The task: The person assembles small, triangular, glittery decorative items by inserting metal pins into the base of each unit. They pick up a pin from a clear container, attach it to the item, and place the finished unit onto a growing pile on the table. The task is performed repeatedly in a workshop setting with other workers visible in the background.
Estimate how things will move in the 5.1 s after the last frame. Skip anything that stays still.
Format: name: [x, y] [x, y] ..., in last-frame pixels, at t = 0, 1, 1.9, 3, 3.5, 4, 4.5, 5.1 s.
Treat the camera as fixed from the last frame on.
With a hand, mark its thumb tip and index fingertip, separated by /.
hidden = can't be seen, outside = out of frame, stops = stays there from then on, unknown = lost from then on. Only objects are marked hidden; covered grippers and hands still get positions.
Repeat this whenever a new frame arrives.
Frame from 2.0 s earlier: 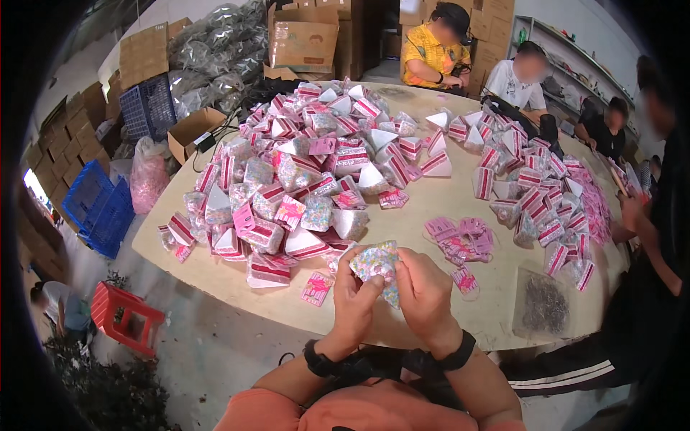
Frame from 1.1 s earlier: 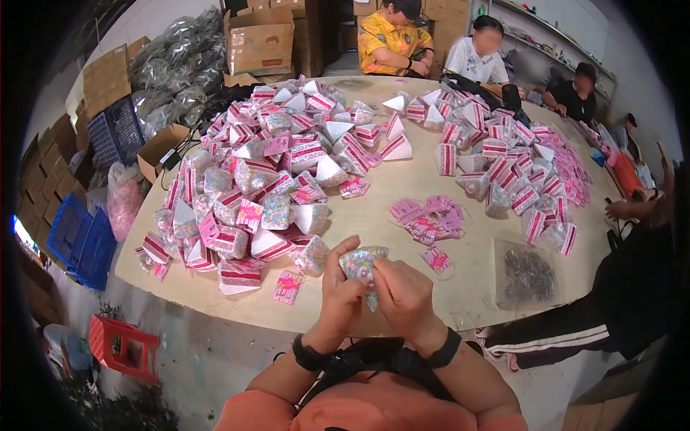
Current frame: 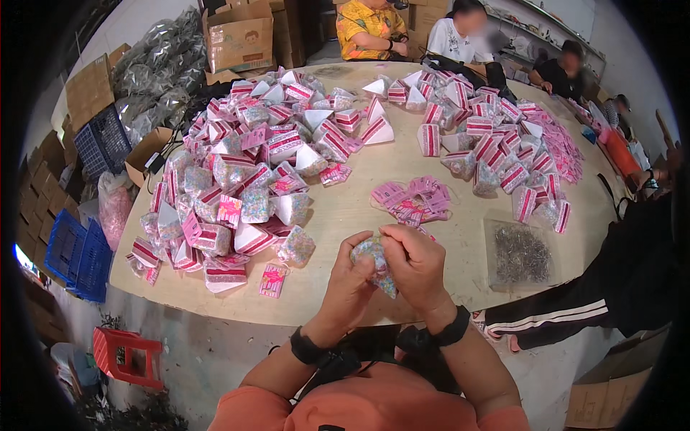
glittery cake-slice ornament: [373, 261] [385, 258] [378, 244] [378, 246] [378, 248] [370, 240] [245, 132] [291, 142]
left hand: [371, 257]/[370, 234] [373, 255]/[375, 236] [382, 256]/[365, 229] [393, 264]/[358, 227] [395, 270]/[354, 227] [375, 249]/[351, 224] [228, 131]/[208, 125] [263, 202]/[254, 178]
right hand: [386, 240]/[385, 229] [397, 231]/[396, 220] [409, 265]/[407, 257] [413, 263]/[406, 265] [411, 263]/[408, 263] [438, 248]/[433, 248] unknown

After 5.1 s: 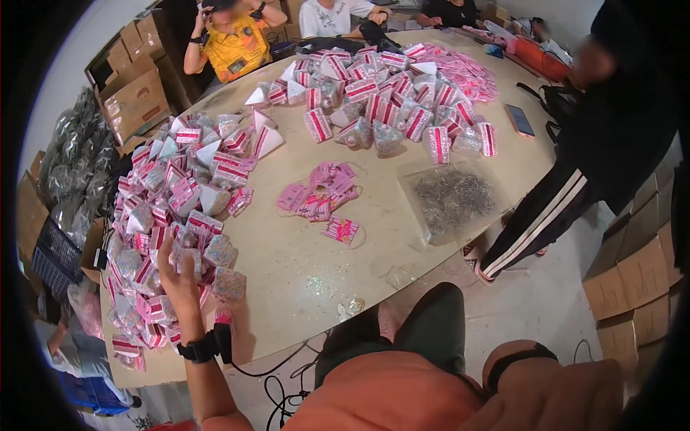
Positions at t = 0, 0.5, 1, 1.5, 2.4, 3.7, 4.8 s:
left hand: [187, 257]/[171, 239] [236, 278]/[226, 255] [301, 297]/[296, 275] [312, 301]/[305, 280] stops

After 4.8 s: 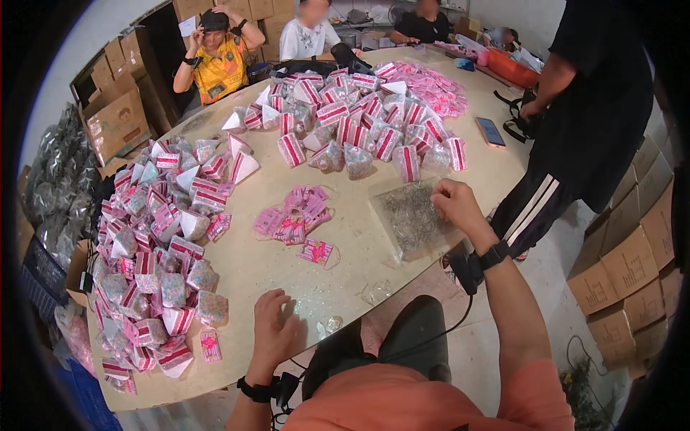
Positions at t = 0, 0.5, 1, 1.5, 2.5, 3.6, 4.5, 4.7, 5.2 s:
pink hang tag with string: [316, 252] [316, 252] [316, 252] [316, 252] [326, 256] [359, 306] [392, 329] [389, 328] hidden
small metal pin: [433, 194] [382, 250] [371, 277] [367, 291] [385, 288] [359, 287] [361, 303] [354, 303] [351, 294]
left hand: [293, 319]/[287, 300] [356, 288]/[352, 257] [361, 282]/[366, 283] [355, 289]/[360, 298] [320, 266]/[322, 240] [353, 293]/[351, 289] [358, 312]/[356, 286] [352, 308]/[343, 301] [348, 290]/[346, 298]
right hand: [432, 198]/[434, 200] [383, 245]/[382, 247] [371, 270]/[374, 268] [376, 290]/[373, 283] [389, 280]/[387, 279] [367, 278]/[365, 276] [364, 303]/[363, 306] [360, 302]/[358, 304] [354, 298]/[355, 291]

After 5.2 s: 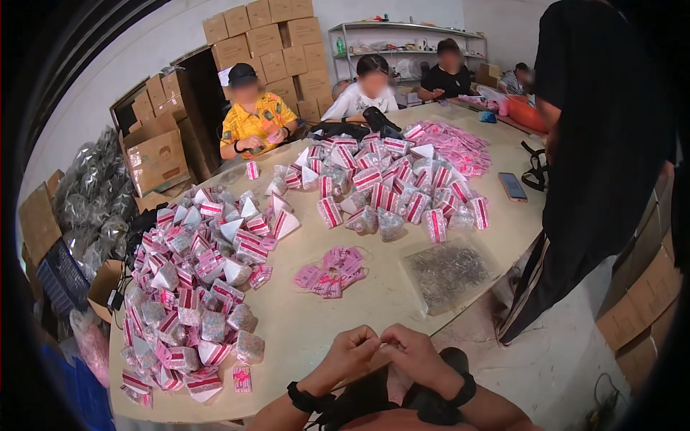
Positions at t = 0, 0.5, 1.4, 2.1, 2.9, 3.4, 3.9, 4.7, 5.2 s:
glittery cake-slice ornament: [362, 221] [362, 221] [365, 218] [336, 201] [322, 307] [326, 310] [329, 310] [326, 311] [321, 310]
small metal pin: [381, 343] [379, 340] hidden hidden [337, 325] [339, 326] stops
left hand: [378, 339]/[376, 346] [377, 338]/[376, 345] [358, 223]/[358, 203] [333, 211]/[325, 201] [317, 324]/[322, 299] [323, 329]/[315, 300] [329, 330]/[316, 302] [333, 332]/[311, 304] [335, 333]/[302, 305]
right hand: [383, 346]/[385, 340] [385, 344]/[385, 340] [384, 337]/[378, 336] [389, 340]/[382, 338] [347, 335]/[341, 322] [349, 331]/[343, 322] [354, 331]/[347, 324] [356, 327]/[349, 323] [355, 325]/[347, 321]

